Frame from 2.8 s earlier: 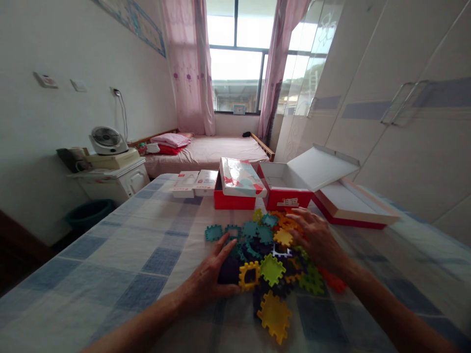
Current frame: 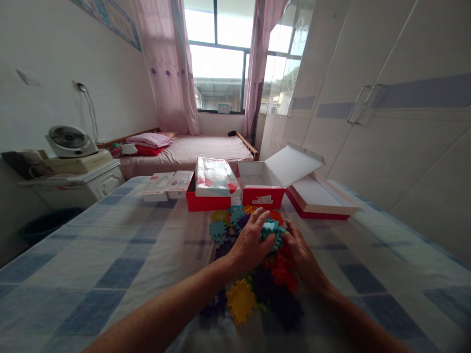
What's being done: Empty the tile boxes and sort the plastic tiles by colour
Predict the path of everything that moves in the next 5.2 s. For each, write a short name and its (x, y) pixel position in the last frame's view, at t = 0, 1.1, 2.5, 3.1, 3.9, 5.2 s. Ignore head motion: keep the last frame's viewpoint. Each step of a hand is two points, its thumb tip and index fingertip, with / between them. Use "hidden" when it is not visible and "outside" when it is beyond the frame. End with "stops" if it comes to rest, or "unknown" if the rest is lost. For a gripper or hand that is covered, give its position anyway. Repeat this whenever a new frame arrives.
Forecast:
pile of mixed-colour plastic tiles: (250, 265) (241, 254) (242, 253) (240, 255) (237, 255) (236, 255)
bunch of teal tiles: hidden (268, 236) (268, 236) (268, 236) (268, 236) (278, 234)
solid purple square tile: (287, 309) (287, 309) (287, 309) (287, 309) (264, 275) (244, 276)
left hand: (272, 240)/(272, 216) (212, 226)/(213, 217) (208, 209)/(213, 200) (222, 235)/(223, 222) (211, 227)/(215, 222) (208, 224)/(214, 222)
right hand: (288, 234)/(287, 219) (263, 221)/(262, 212) (280, 203)/(279, 205) (254, 215)/(251, 210) (270, 284)/(263, 260) (274, 237)/(268, 232)

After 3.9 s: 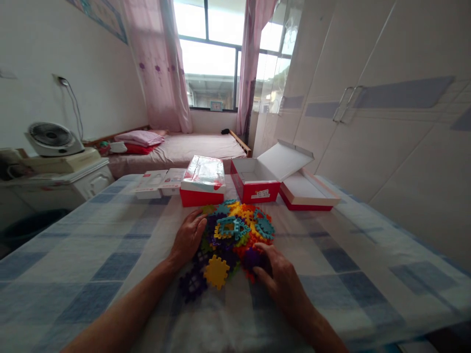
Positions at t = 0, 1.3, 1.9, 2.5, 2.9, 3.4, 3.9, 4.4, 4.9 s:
bunch of teal tiles: (263, 228) (265, 223) (262, 217) (287, 215) (338, 229) stops
bunch of teal tiles: (230, 229) (230, 229) (230, 229) (230, 229) (230, 229) (230, 229) (237, 224) (251, 228) (251, 234)
solid purple square tile: (254, 260) (235, 262) stops
right hand: (259, 268)/(253, 247) (263, 227)/(258, 223) (263, 214)/(263, 216) (292, 209)/(293, 205) (340, 221)/(341, 219) (248, 222)/(245, 212) (235, 214)/(230, 213) (248, 212)/(247, 216) (242, 231)/(244, 227)

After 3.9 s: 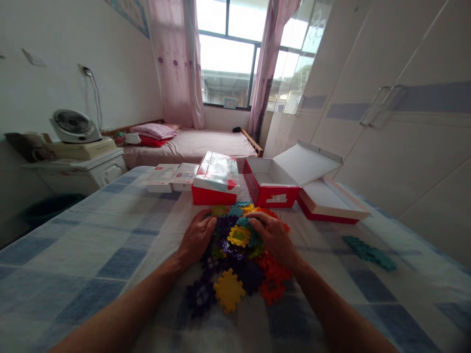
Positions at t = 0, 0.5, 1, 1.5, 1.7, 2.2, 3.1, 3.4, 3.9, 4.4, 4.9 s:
bunch of teal tiles: (254, 231) (269, 237) (268, 244) (271, 244) (270, 238) (363, 249) (404, 265) stops
left hand: (215, 219)/(220, 220) (214, 219)/(219, 221) (215, 219)/(220, 220) (215, 219)/(219, 219) (215, 219)/(220, 219) (215, 220)/(219, 218) (216, 220)/(220, 219) (215, 220)/(219, 220) (221, 226)/(225, 215) (222, 230)/(224, 223) (202, 218)/(206, 210)
right hand: (252, 220)/(246, 218) (268, 219)/(264, 222) (258, 239)/(260, 234) (261, 237)/(265, 235) (265, 228)/(267, 230) (358, 231)/(355, 239) (330, 231)/(325, 223) (268, 226)/(263, 220) (238, 212)/(234, 203) (247, 211)/(244, 210) (239, 206)/(240, 205)

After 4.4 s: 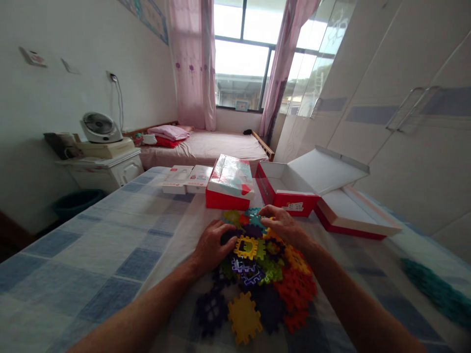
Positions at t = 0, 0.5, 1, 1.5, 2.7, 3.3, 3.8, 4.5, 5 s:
bunch of teal tiles: (255, 217) (251, 211) (262, 217) (284, 250) (241, 242) (294, 228) (292, 237) (258, 235) (298, 226)
left hand: (235, 237)/(238, 230) (216, 222)/(219, 215) (230, 229)/(234, 220) (226, 233)/(233, 220) (218, 227)/(224, 217) (220, 227)/(223, 221) (221, 227)/(224, 222) (242, 247)/(240, 219) (218, 223)/(221, 211)
right hand: (262, 219)/(258, 218) (252, 212)/(254, 211) (267, 207)/(267, 205) (281, 237)/(272, 233) (244, 238)/(246, 234) (294, 224)/(295, 222) (290, 232)/(291, 229) (260, 228)/(262, 225) (300, 222)/(299, 218)

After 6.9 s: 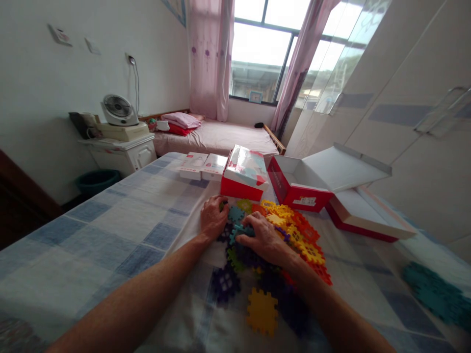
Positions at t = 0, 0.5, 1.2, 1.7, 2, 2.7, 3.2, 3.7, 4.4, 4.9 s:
bunch of teal tiles: (239, 226) (232, 214) (257, 215) (239, 224) (244, 222) (446, 271) (442, 291) stops
teal tile: hidden hidden hidden hidden hidden hidden hidden (238, 229) (294, 234) (329, 257)
left hand: (227, 205)/(229, 201) (223, 202)/(225, 197) (227, 206)/(231, 203) (225, 206)/(231, 200) (226, 206)/(232, 200) (232, 208)/(236, 206) (237, 220)/(240, 218) (230, 213)/(234, 211) (258, 259)/(267, 235) (237, 222)/(243, 204)
right hand: (240, 237)/(243, 229) (233, 218)/(232, 213) (254, 204)/(249, 204) (235, 224)/(235, 221) (242, 217)/(240, 211) (434, 262)/(437, 264) (297, 230)/(291, 223) (238, 232)/(239, 229) (291, 221)/(286, 220) (322, 243)/(315, 240)

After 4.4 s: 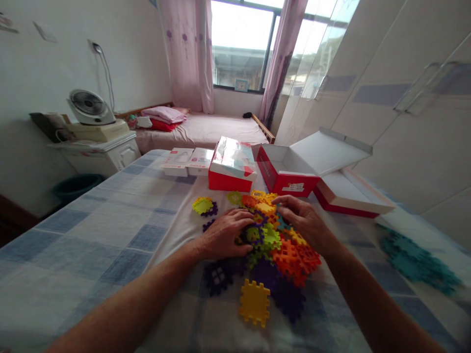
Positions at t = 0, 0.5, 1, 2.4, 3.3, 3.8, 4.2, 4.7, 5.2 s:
pile of mixed-colour plastic tiles: (263, 249) (261, 247) (256, 242) (255, 243) (261, 238) (264, 239) (261, 240) (263, 244) (263, 244)
teal tile: (283, 221) (317, 239) (407, 246) hidden hidden hidden hidden hidden hidden
bunch of yellow tiles: hidden hidden (267, 212) (267, 212) (265, 211) (305, 193) (352, 229) (362, 233) hidden
yellow lattice tile: hidden hidden hidden hidden hidden (282, 211) (282, 211) (280, 212) (320, 201)
solid yellow square tile: (255, 302) (255, 302) (255, 302) (255, 302) (257, 288) (249, 258) (241, 242) stops
left hand: (250, 249)/(257, 224) (227, 215)/(231, 196) (224, 205)/(226, 195) (238, 213)/(238, 218) (271, 289)/(283, 271) (253, 260)/(268, 255) (244, 225)/(250, 220) (235, 211)/(237, 211) (235, 212)/(237, 212)
right hand: (278, 208)/(274, 207) (309, 226)/(303, 224) (426, 233)/(419, 231) (275, 206)/(269, 204) (273, 214)/(273, 214) (311, 197)/(310, 199) (357, 219)/(353, 219) (280, 219)/(278, 203) (318, 204)/(317, 197)

